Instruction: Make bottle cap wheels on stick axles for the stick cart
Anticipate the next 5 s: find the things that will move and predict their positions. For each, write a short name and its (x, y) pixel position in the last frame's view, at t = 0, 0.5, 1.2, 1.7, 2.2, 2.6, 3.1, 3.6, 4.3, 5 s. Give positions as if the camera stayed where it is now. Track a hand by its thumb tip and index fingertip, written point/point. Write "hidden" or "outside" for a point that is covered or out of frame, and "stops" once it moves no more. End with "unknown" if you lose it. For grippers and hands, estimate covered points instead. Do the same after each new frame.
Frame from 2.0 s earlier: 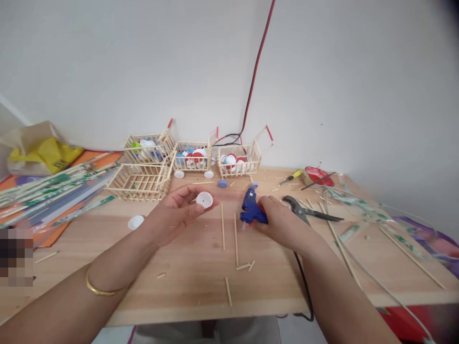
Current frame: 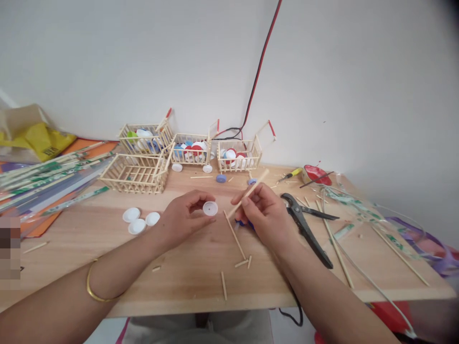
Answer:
white bottle cap: (210, 208) (217, 220) (217, 221) (215, 220) (216, 216) (220, 215) (214, 219) stops
wooden axle stick: (248, 193) (237, 206) (233, 207) (229, 210) (235, 203) (242, 201) (231, 204) (225, 209) (223, 209) (218, 209)
left hand: (215, 217)/(215, 204) (221, 230)/(229, 217) (221, 231)/(228, 219) (220, 228)/(225, 220) (221, 230)/(222, 203) (222, 224)/(226, 212) (217, 223)/(218, 219) (218, 228)/(218, 221) (218, 227)/(215, 222) (216, 227)/(214, 219)
right hand: (241, 197)/(240, 198) (229, 214)/(226, 213) (225, 217)/(222, 216) (220, 217)/(221, 219) (224, 212)/(224, 211) (232, 209)/(231, 208) (226, 213)/(222, 213) (220, 218)/(216, 218) (219, 217)/(217, 219) (215, 217)/(214, 221)

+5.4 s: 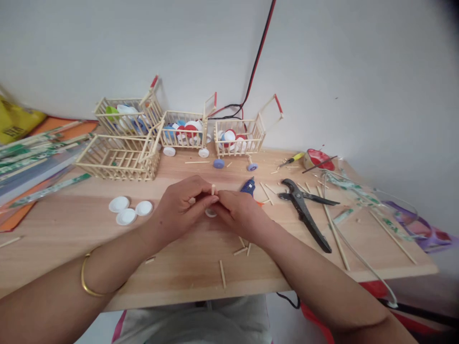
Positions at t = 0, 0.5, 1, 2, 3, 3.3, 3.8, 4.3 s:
blue hot glue gun: (248, 188) (247, 199) (250, 182) (257, 193) (267, 191) (270, 191) (265, 193) (265, 193)
wooden axle stick: (213, 192) (209, 195) (207, 193) (198, 189) (193, 184) stops
left hand: (214, 198)/(215, 202) (211, 198)/(212, 202) (207, 197)/(209, 201) (199, 189)/(200, 196) (190, 175)/(189, 183) (188, 176)/(191, 185) (190, 178)/(191, 185) (190, 181)/(191, 184)
right hand: (213, 205)/(215, 207) (253, 213)/(258, 206) (239, 195)/(238, 203) (247, 207)/(244, 206) unknown

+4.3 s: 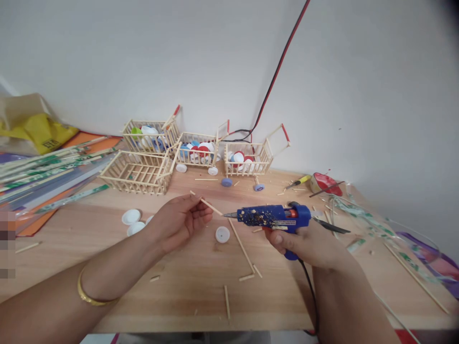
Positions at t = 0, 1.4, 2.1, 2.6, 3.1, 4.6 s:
blue hot glue gun: (274, 217) (257, 214) (259, 210) stops
wooden axle stick: (207, 204) (216, 211) (246, 215) (241, 218) (238, 220) (233, 224)
left hand: (201, 198)/(203, 202) (215, 208)/(216, 211) (226, 249)/(225, 225) (228, 244)/(222, 235) stops
right hand: (268, 237)/(273, 242) (257, 214)/(254, 208) (237, 228)/(229, 229) (232, 230)/(224, 233) (231, 232)/(223, 234) (228, 233)/(226, 240)

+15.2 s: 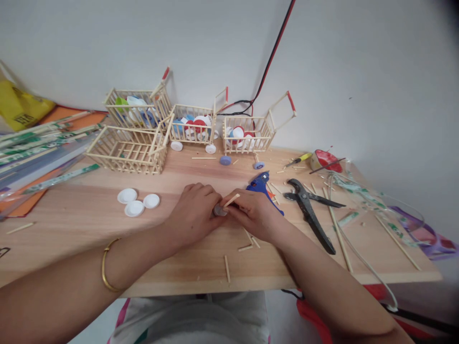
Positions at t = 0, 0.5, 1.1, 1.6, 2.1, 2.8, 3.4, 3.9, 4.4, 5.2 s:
wooden axle stick: (230, 202) (230, 204) (222, 186) (226, 196) (226, 198) (232, 198) stops
left hand: (223, 216)/(217, 211) (222, 217)/(218, 211) (216, 211)/(218, 205) (223, 214)/(222, 213) unknown
right hand: (227, 209)/(222, 212) (226, 214)/(221, 210) (236, 204)/(227, 195) (232, 202)/(228, 198) (227, 209)/(221, 202) (231, 206)/(229, 210) stops

